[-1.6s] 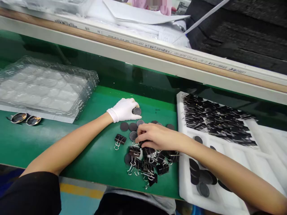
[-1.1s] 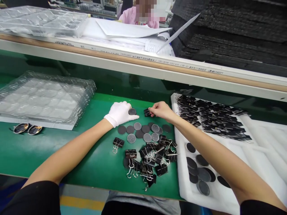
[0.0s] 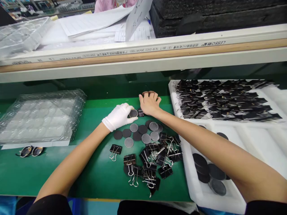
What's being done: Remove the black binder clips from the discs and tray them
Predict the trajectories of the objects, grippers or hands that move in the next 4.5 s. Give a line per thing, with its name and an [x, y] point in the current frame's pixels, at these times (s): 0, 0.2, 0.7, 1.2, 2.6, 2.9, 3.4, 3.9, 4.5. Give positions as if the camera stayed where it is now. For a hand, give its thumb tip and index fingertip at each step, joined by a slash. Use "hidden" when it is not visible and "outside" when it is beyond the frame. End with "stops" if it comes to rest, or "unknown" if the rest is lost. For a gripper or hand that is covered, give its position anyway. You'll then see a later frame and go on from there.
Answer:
round gray disc assembly: [133, 113] [132, 113] [135, 112] [136, 112] [130, 118] [130, 115] [128, 112] [131, 116] [134, 116]
black binder clip: [141, 113] [141, 113] [142, 112] [143, 113] [128, 114] [126, 113] [125, 112] [127, 116] [130, 117]
black binder clip: hidden hidden hidden hidden [149, 156] [141, 120] [138, 115] stops
left hand: [136, 118]/[132, 111] [136, 117]/[133, 110] [138, 117]/[133, 111] [137, 118]/[132, 111] [124, 118]/[133, 111] [126, 120]/[125, 112] [127, 118]/[121, 112] [130, 122]/[124, 115] [134, 122]/[127, 115]
right hand: [141, 96]/[143, 95] [141, 95]/[143, 94] [142, 95]/[144, 96] [144, 95]/[144, 97] [145, 164]/[144, 158] [140, 118]/[137, 115] [136, 93]/[138, 94] [139, 94]/[141, 95] [141, 94]/[143, 96]

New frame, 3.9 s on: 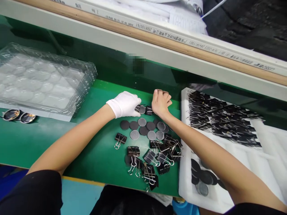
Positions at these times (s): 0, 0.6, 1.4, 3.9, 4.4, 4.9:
round gray disc assembly: [142, 109] [144, 110] [156, 109] [265, 118] outside [162, 109]
black binder clip: [137, 108] [139, 110] [150, 109] [259, 117] outside [159, 109]
black binder clip: [149, 110] [149, 111] [169, 112] [274, 120] outside [172, 111]
left hand: [140, 115]/[134, 107] [143, 116]/[137, 107] [144, 91]/[142, 103] unknown
right hand: [156, 91]/[155, 92] [158, 91]/[156, 94] [165, 116]/[162, 108] [262, 120]/[261, 115] outside [174, 98]/[170, 109]

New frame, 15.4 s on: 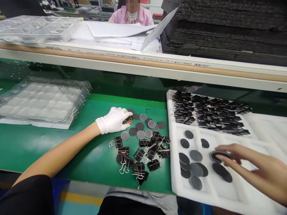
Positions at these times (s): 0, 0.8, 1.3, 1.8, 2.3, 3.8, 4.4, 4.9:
black binder clip: [118, 142] [118, 142] [118, 142] [118, 142] [118, 129] [140, 112] stops
dark gray cover disc: [222, 155] [138, 114] [130, 115] hidden hidden [131, 115] [132, 114] [134, 113]
left hand: [129, 125]/[131, 115] [129, 120]/[130, 106] [130, 122]/[131, 106] [132, 121]/[133, 114] [130, 115]/[130, 112] [132, 119]/[131, 104] [132, 118]/[130, 102] [135, 117]/[132, 101]
right hand: [219, 160]/[215, 153] [135, 117]/[136, 116] [136, 119]/[129, 118] [132, 127]/[125, 124] [119, 123]/[119, 126] [137, 97]/[137, 95] [139, 98]/[139, 95] [140, 98]/[140, 96]

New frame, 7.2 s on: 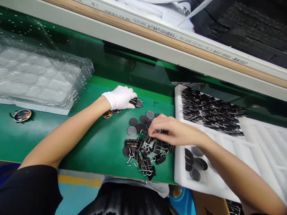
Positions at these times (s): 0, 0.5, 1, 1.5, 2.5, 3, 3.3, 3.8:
black binder clip: [133, 102] [133, 100] [132, 99] [132, 99] [135, 100] [137, 100] [137, 100] [146, 100]
dark gray cover disc: [139, 103] [139, 102] [138, 101] [138, 100] [142, 102] [143, 102] [142, 102] [150, 102]
black binder clip: [149, 139] [146, 101] [148, 100] [146, 102] [148, 103] [148, 103] [147, 102] [154, 104]
left hand: [134, 106]/[133, 99] [135, 105]/[131, 98] [134, 104]/[130, 98] [134, 104]/[130, 98] [137, 105]/[136, 97] [138, 105]/[139, 98] [139, 105]/[139, 99] [149, 97]/[140, 101]
right hand: [152, 135]/[151, 139] [150, 100]/[153, 100] [144, 94]/[149, 97] [145, 78]/[148, 88] [154, 82]/[148, 86] [152, 85]/[148, 85] [149, 82]/[148, 86] [163, 79]/[153, 86]

